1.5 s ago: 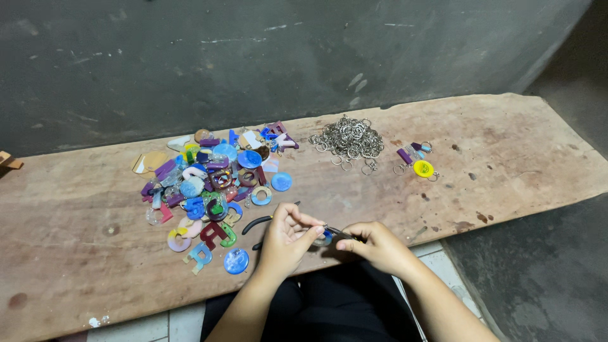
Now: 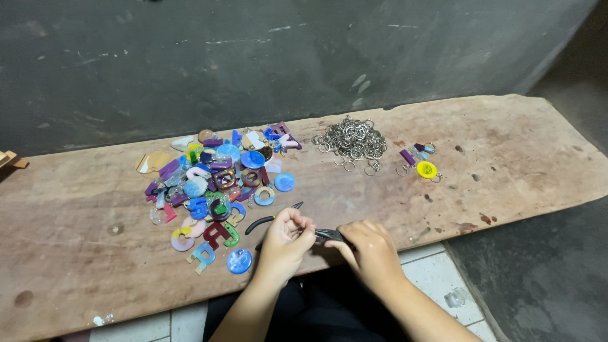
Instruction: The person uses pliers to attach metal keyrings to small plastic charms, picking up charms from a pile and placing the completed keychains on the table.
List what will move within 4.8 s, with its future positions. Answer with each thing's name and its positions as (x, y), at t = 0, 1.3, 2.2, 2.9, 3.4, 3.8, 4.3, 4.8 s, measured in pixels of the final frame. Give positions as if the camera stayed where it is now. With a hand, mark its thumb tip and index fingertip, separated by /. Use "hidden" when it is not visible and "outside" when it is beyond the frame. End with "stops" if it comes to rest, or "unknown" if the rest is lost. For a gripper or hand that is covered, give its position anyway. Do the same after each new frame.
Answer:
dark pliers with yellow-trimmed grips: (334, 236) (334, 236) (341, 246) (340, 247) (362, 214) (338, 222) (344, 221) (345, 231)
blue and grey ring charm with keyring: (318, 238) (321, 240) (326, 251) (325, 252) (313, 233) (320, 243) (326, 236) (323, 244)
left hand: (312, 226)/(300, 225) (315, 231)/(295, 234) (319, 242)/(290, 261) (320, 243)/(288, 269) (304, 218)/(278, 239) (315, 225)/(287, 244) (319, 228)/(316, 219) (319, 231)/(320, 231)
right hand: (328, 246)/(338, 237) (320, 265)/(331, 236) (329, 263)/(342, 248) (330, 261)/(343, 251) (347, 224)/(347, 219) (324, 228)/(321, 222) (330, 226)/(330, 227) (327, 235)/(327, 230)

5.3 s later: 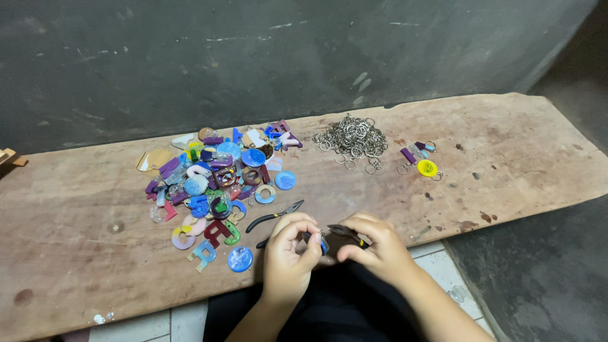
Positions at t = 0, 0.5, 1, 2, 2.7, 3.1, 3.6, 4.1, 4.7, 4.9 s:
dark pliers with yellow-trimmed grips: (350, 236) (347, 237) (349, 241) (352, 248) (352, 249) (352, 257) (345, 253) (344, 246) stops
blue and grey ring charm with keyring: (322, 246) (325, 251) (326, 256) (325, 260) (325, 261) (324, 257) (321, 252) (319, 247) stops
left hand: (318, 234)/(320, 234) (319, 237)/(320, 236) (322, 243)/(324, 244) (328, 253)/(328, 254) (326, 256)/(327, 261) (323, 254)/(322, 259) (321, 244)/(319, 248) (317, 239)/(317, 239) (314, 236)/(314, 238) (314, 235)/(314, 238)
right hand: (336, 256)/(337, 231) (340, 276)/(335, 233) (344, 285)/(337, 236) (338, 276)/(344, 240) (340, 267)/(347, 246) (336, 282)/(338, 254) (329, 275)/(333, 253) (324, 263)/(338, 252) stops

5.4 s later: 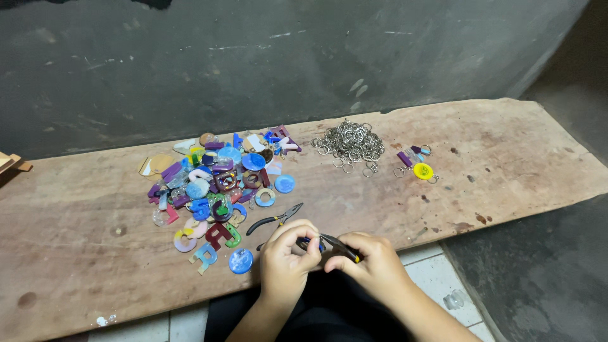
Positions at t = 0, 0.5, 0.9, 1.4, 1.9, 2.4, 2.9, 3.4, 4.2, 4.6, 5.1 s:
dark pliers with yellow-trimmed grips: (343, 248) (330, 230) (339, 215) (357, 190) (429, 143) (455, 141) (377, 182) (321, 192) (328, 202) (336, 191) (335, 191)
blue and grey ring charm with keyring: (321, 246) (308, 247) (299, 249) (332, 217) (400, 172) (422, 171) stops
tan and light blue ring charm: (265, 197) (265, 197) (265, 197) (265, 197) (265, 197) (265, 197) (265, 197) (284, 199) (312, 204) (318, 196) (278, 181)
left hand: (315, 241)/(315, 242) (308, 230)/(311, 229) (303, 231)/(305, 235) (305, 232)/(302, 220) (278, 233)/(282, 229) (270, 240)/(270, 234) (280, 243)/(280, 239) (275, 200)/(268, 184) (316, 212)/(310, 192) (319, 207)/(308, 188) (285, 191)/(269, 181)
right hand: (323, 267)/(336, 256) (320, 243)/(314, 229) (331, 226)/(326, 217) (348, 198)/(345, 186) (420, 150)/(422, 142) (446, 148)/(447, 144) (377, 187)/(377, 182) (318, 197)/(319, 189) (319, 204)/(318, 196) (327, 191)/(324, 189) (325, 190)/(322, 188)

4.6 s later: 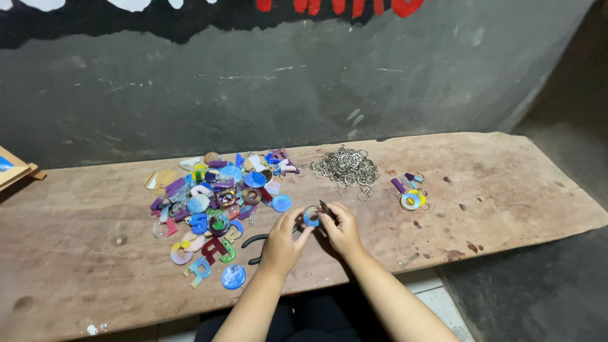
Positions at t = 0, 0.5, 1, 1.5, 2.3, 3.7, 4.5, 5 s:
tan and light blue ring charm: (312, 217) (273, 200) (259, 198) (244, 196) stops
light blue disc charm: (281, 202) (281, 202) (281, 202) (279, 197) (281, 207) (216, 185) (224, 195) (224, 195)
left hand: (313, 227)/(303, 209) (280, 210)/(265, 200) (254, 203)/(246, 177) (276, 197)/(284, 188) (273, 206)/(280, 195) (210, 185)/(218, 172) (214, 196)/(218, 189) (223, 236)/(226, 216)

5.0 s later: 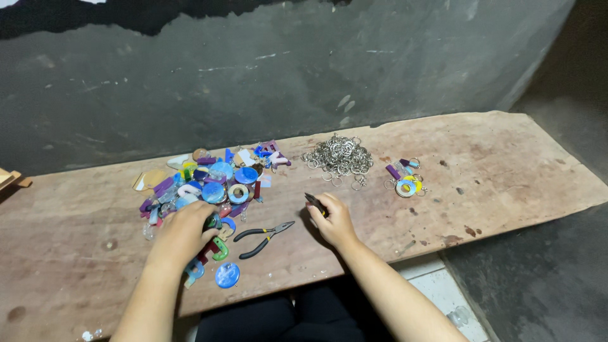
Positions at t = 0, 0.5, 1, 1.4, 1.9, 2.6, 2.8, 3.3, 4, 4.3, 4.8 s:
dark pliers with yellow-trimmed grips: (317, 204) (318, 203) (322, 202) (341, 191) (354, 181) (325, 197) (319, 203) (320, 202) (321, 211) stops
dark purple and teal ring charm: (211, 221) (279, 218) (294, 221) (290, 227) (292, 229) (278, 227) (280, 227) stops
metal keyring with short chain: (358, 183) (358, 183) (358, 183) hidden hidden (312, 211) (307, 221) (306, 219) (306, 219) (305, 219) (307, 214)
left hand: (214, 233)/(216, 213) (271, 211)/(281, 205) (295, 220)/(297, 206) (292, 224)/(296, 210) (292, 227)/(297, 215) (298, 224)/(282, 223) (304, 228)/(288, 224) (304, 230)/(304, 218) (299, 228)/(302, 214) (301, 231)/(302, 212) (302, 235)/(301, 210)
right hand: (310, 204)/(309, 204) (310, 203)/(310, 202) (315, 202)/(313, 200) (351, 196)/(351, 197) (355, 187)/(358, 184) (318, 205)/(313, 201) (309, 208)/(307, 208) (310, 208)/(308, 208) (309, 222)/(309, 218) (303, 222)/(305, 218) (314, 221)/(314, 212)

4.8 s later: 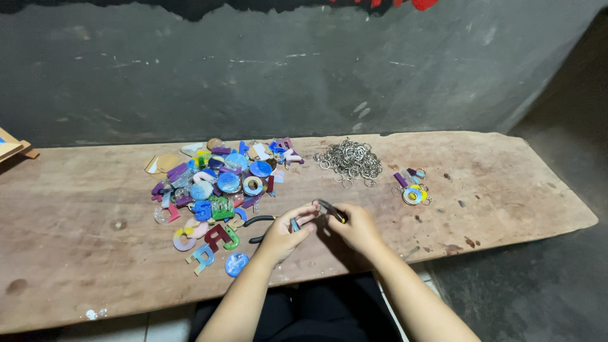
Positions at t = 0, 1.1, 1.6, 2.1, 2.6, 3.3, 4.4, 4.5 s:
dark pliers with yellow-trimmed grips: (333, 211) (335, 212) (342, 222) (340, 222) (339, 226) (340, 220) stops
dark purple and teal ring charm: (295, 225) (302, 230) (308, 237) stops
metal keyring with short chain: (320, 210) (322, 223) (319, 224) (319, 227) (319, 227) (319, 221) stops
left hand: (313, 230)/(313, 207) (318, 221)/(321, 218) (314, 216)/(318, 216) (315, 217)/(320, 221) (315, 218)/(320, 222) (316, 218)/(320, 220) stops
right hand: (326, 218)/(326, 210) (325, 221)/(321, 219) (341, 228)/(340, 215) (340, 228)/(339, 219) (332, 233)/(331, 227) (342, 229)/(342, 221) (350, 232)/(350, 224) (349, 232)/(348, 225)

